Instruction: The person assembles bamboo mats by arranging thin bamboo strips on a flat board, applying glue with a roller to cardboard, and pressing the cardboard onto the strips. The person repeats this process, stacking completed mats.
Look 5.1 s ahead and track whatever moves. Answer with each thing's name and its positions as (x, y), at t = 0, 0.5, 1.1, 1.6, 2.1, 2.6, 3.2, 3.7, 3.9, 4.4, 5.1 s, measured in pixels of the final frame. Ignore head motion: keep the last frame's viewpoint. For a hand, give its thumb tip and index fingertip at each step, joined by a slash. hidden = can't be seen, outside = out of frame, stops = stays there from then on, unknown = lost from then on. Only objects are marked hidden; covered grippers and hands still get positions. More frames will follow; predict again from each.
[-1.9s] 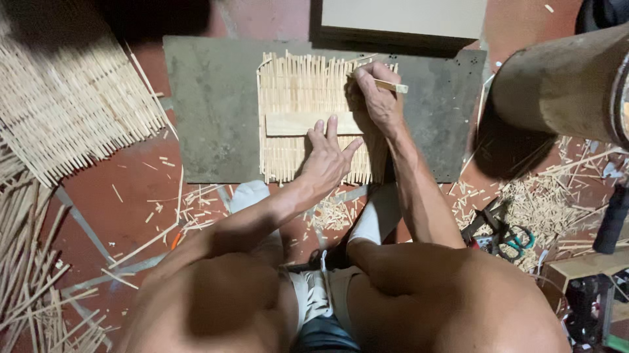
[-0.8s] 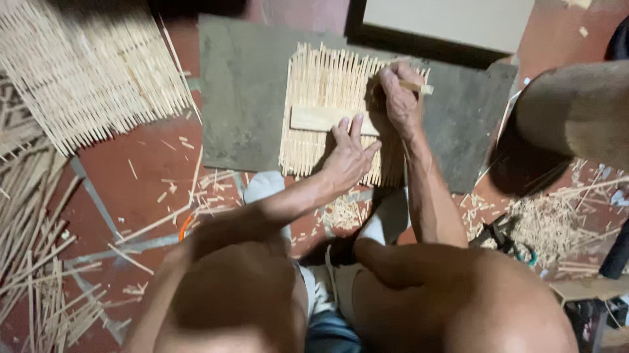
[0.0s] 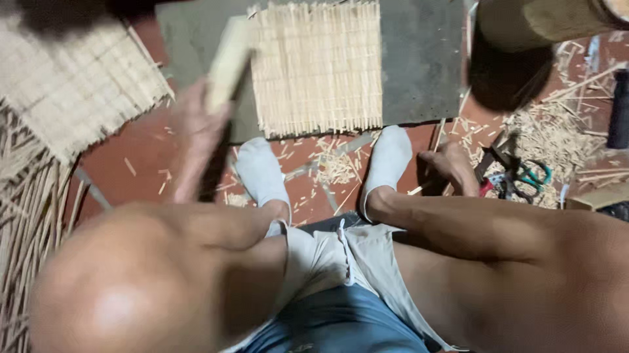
wide flat wooden slat: (228, 64) (168, 146) stops
thin bamboo stick tool: (432, 176) (431, 144) stops
orange glue roller with black handle: (619, 103) (619, 103) (619, 103) (619, 103) (619, 103) outside outside outside outside outside outside
left hand: (227, 108)/(211, 83) (205, 131)/(190, 116) (259, 77)/(249, 41) (282, 105)/(257, 66) (280, 107)/(256, 73) (269, 138)/(248, 111) (264, 149)/(243, 120) (266, 147)/(244, 117) (269, 148)/(247, 117) (266, 148)/(246, 122) (263, 146)/(250, 128)
right hand: (423, 155)/(428, 161) (418, 89)/(419, 80) (388, 107)/(391, 89) (389, 98)/(393, 76) (401, 91)/(405, 70) (577, 113)/(608, 105) outside outside outside outside outside

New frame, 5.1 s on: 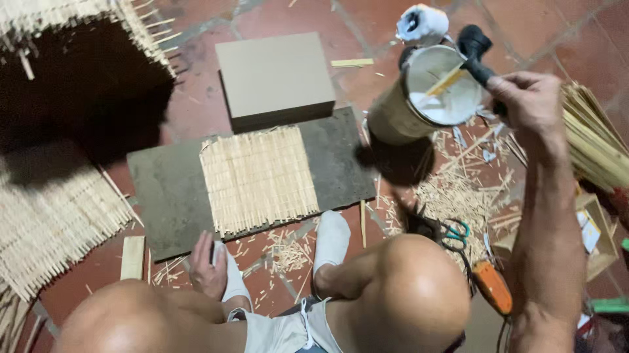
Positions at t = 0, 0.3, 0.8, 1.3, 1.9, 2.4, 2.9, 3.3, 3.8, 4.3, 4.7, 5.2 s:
orange glue roller with black handle: (444, 41) (317, 36) (345, 64) (329, 61) (310, 45) (256, 43) (336, 76) (321, 37) (328, 81) (310, 102) (278, 74) (247, 58)
left hand: (221, 246)/(208, 233) (245, 220)/(256, 214) unknown
right hand: (489, 85)/(487, 86) (357, 53)/(363, 55) (379, 68)/(387, 57) (357, 60)/(357, 48) (335, 40)/(334, 31) (285, 41)/(287, 28) (353, 100)/(363, 96) (322, 55)/(336, 65) (336, 109)/(345, 110) (322, 135)/(329, 129) (292, 104)/(298, 112) (264, 85)/(275, 98)

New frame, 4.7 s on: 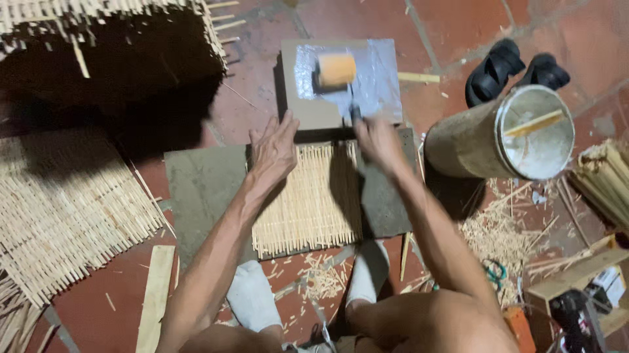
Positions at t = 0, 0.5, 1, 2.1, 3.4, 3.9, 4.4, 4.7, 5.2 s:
orange glue roller with black handle: (346, 84) (315, 62) (299, 56) (423, 98) (348, 59) (439, 54) (302, 21) (398, 19) (342, 35)
left hand: (287, 144)/(296, 119) (288, 151)/(295, 123) (282, 152)/(288, 133) (293, 205)/(297, 197) stops
right hand: (357, 121)/(357, 128) (330, 97)/(336, 110) (311, 89)/(324, 107) (457, 102)/(457, 92) (377, 60)/(383, 49) (465, 47)/(476, 37) (339, 30)/(344, 20) (430, 19)/(439, 10) (376, 27)/(381, 20)

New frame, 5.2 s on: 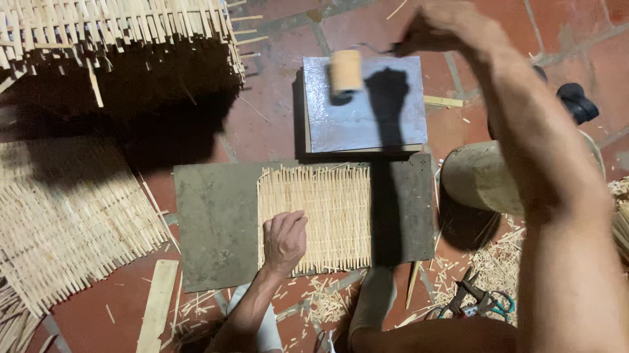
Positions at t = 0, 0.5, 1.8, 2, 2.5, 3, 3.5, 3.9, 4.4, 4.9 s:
orange glue roller with black handle: (366, 57) (453, 78) (432, 106) (449, 189) (558, 220) (555, 247) stops
brown cardboard sheet: (365, 103) (365, 103) (365, 103) (365, 103) (365, 103) (365, 103) (365, 103) (363, 98) (348, 144) (316, 233)
left hand: (300, 227)/(304, 218) (301, 226)/(305, 217) (298, 223)/(301, 216) (297, 222)/(301, 216) (297, 216)/(300, 212) (282, 119)/(281, 127) (306, 69)/(308, 97) (283, 56)/(303, 86) (215, 139)/(245, 136) (240, 248)/(237, 238)
right hand: (403, 52)/(409, 44) (490, 71)/(500, 64) (439, 123)/(439, 132) (465, 223)/(463, 214) (536, 257)/(553, 244) (479, 155)/(475, 148) (432, 68)/(418, 94) (437, 71)/(425, 93) (471, 136)/(442, 145) (400, 228)/(388, 223)

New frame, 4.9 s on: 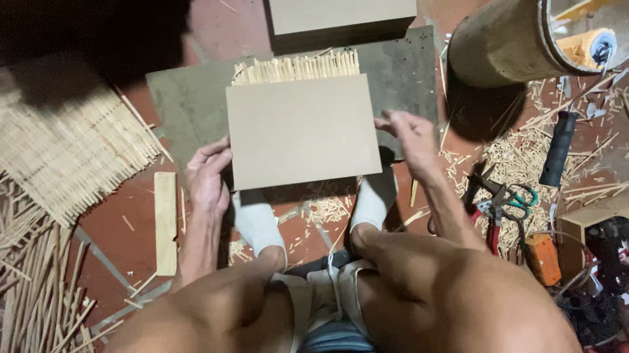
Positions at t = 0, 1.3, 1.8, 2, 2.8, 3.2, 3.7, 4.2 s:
brown cardboard sheet: (304, 131) (298, 114) (308, 115) (308, 113) (308, 114) (302, 116) stops
left hand: (229, 153)/(225, 144) (232, 153)/(234, 137) (240, 149)/(246, 131) (242, 148)/(248, 130) (248, 153)/(253, 132) (263, 150)/(254, 131) (297, 153)/(281, 126) (296, 139)/(281, 103)
right hand: (394, 114)/(383, 114) (392, 129)/(373, 101) (393, 126)/(376, 99) (391, 126)/(375, 98) (387, 126)/(377, 98) (354, 134)/(357, 107) (343, 125)/(333, 102) (294, 118)/(288, 94)

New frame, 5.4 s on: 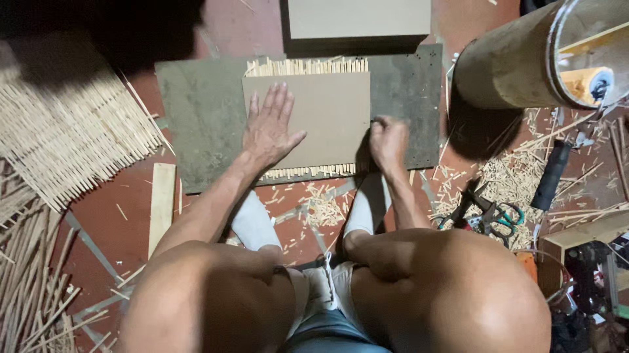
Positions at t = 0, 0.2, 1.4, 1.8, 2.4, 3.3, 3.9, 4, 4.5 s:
small woven bamboo mat: (308, 119) (308, 119) (303, 156) (309, 134) (307, 133) (307, 130) (307, 127) (309, 126) (314, 122)
left hand: (303, 134)/(288, 94) (304, 132)/(289, 91) (195, 125)/(228, 124) (244, 138)/(245, 136) (246, 148)/(245, 146) (251, 149)/(245, 148) (251, 149)/(249, 147) (252, 147)/(251, 145) (258, 140)/(258, 134)
right hand: (380, 121)/(378, 115) (370, 119)/(373, 117) (379, 161)/(371, 159) (375, 150)/(362, 144) (371, 139)/(370, 127) (374, 139)/(375, 130) (368, 141)/(371, 137) (369, 139)/(372, 134) (375, 128)/(376, 122)

